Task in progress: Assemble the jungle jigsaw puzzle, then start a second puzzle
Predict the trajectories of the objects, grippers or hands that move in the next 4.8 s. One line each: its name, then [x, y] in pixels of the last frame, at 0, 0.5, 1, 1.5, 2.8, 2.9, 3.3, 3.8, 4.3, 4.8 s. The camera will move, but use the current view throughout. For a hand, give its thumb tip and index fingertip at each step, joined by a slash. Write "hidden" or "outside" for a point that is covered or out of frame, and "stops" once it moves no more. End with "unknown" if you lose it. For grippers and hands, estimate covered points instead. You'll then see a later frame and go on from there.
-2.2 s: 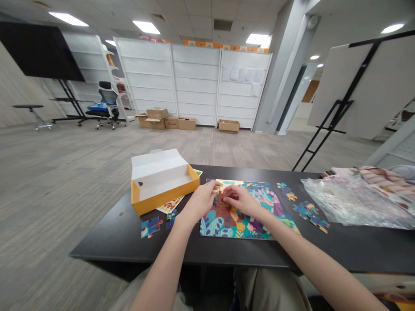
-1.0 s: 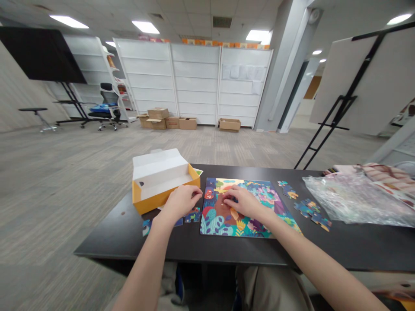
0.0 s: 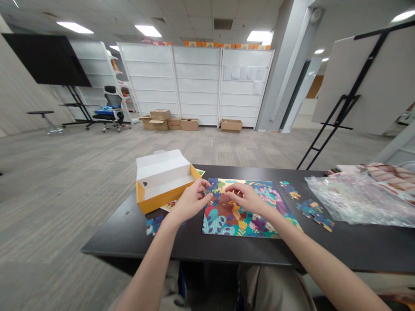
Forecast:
dark blue jigsaw piece with green and orange patches: [213, 188] [226, 186] [224, 188] [223, 189] [221, 188] stops
navy and yellow jigsaw piece: [294, 194] [294, 194] [294, 194] [294, 194] [294, 194] [294, 194] [294, 194] [294, 194] [291, 192] [266, 179]
left hand: [213, 195]/[210, 189] [219, 190]/[221, 189] [217, 191]/[218, 192] [218, 194]/[218, 196] [207, 193]/[213, 184] [210, 194]/[216, 187] [216, 196]/[220, 195] stops
right hand: [227, 194]/[225, 194] [232, 188]/[234, 185] [233, 190]/[229, 189] [233, 192]/[228, 192] [232, 194]/[225, 193] [232, 194]/[225, 193] [231, 194]/[224, 194] [271, 177]/[271, 176] [294, 199]/[293, 192] [265, 183]/[264, 180]

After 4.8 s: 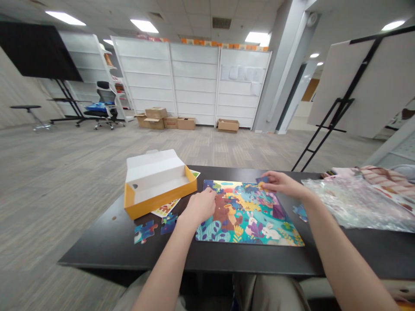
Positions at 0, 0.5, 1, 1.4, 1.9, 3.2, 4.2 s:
navy and yellow jigsaw piece: [263, 182] [240, 194] [237, 192] [238, 185] [246, 177] [238, 187] [237, 187]
right hand: [262, 186]/[261, 183] [243, 202]/[240, 194] [241, 196]/[241, 191] [241, 189]/[244, 188] [248, 179]/[253, 177] [243, 189]/[240, 190] [242, 190]/[239, 187]

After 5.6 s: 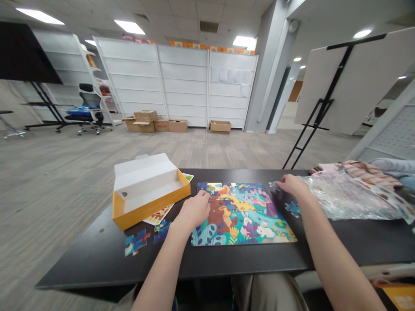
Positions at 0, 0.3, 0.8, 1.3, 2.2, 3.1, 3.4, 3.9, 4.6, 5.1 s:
teal patterned jigsaw piece: [274, 186] [274, 186] [271, 183] [250, 185] [246, 192] [258, 196] [261, 194] [231, 200] [236, 194] [233, 199]
left hand: [208, 203]/[209, 201] [208, 202]/[209, 201] [208, 203]/[209, 201] [208, 203]/[209, 200] [208, 203]/[209, 200] [208, 203]/[209, 200] [207, 203]/[209, 200] [224, 209]/[228, 207] [210, 207]/[213, 206] [211, 207]/[214, 207]
right hand: [275, 182]/[281, 185] [276, 189]/[279, 187] [269, 187]/[277, 190] [249, 181]/[245, 184] [245, 197]/[241, 193] [260, 204]/[264, 197] [259, 202]/[261, 195] [234, 199]/[234, 198] [240, 197]/[237, 194] [239, 201]/[236, 198]

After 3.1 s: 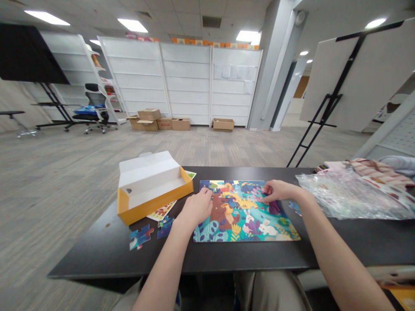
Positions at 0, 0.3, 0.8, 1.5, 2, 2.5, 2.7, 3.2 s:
teal patterned jigsaw piece: [261, 194] [263, 191] [232, 197] [238, 191] [236, 196] [234, 198] stops
left hand: [210, 200]/[211, 198] [210, 201]/[212, 198] [226, 207]/[230, 204] [213, 204]/[216, 204] [213, 204]/[216, 204] [213, 204]/[216, 204] [213, 204]/[216, 204] [225, 208]/[227, 208]
right hand: [262, 202]/[266, 196] [262, 200]/[263, 193] [237, 197]/[236, 196] [242, 195]/[239, 192] [241, 199]/[238, 196] [240, 202]/[236, 196] [240, 203]/[236, 196] [240, 205]/[237, 198]

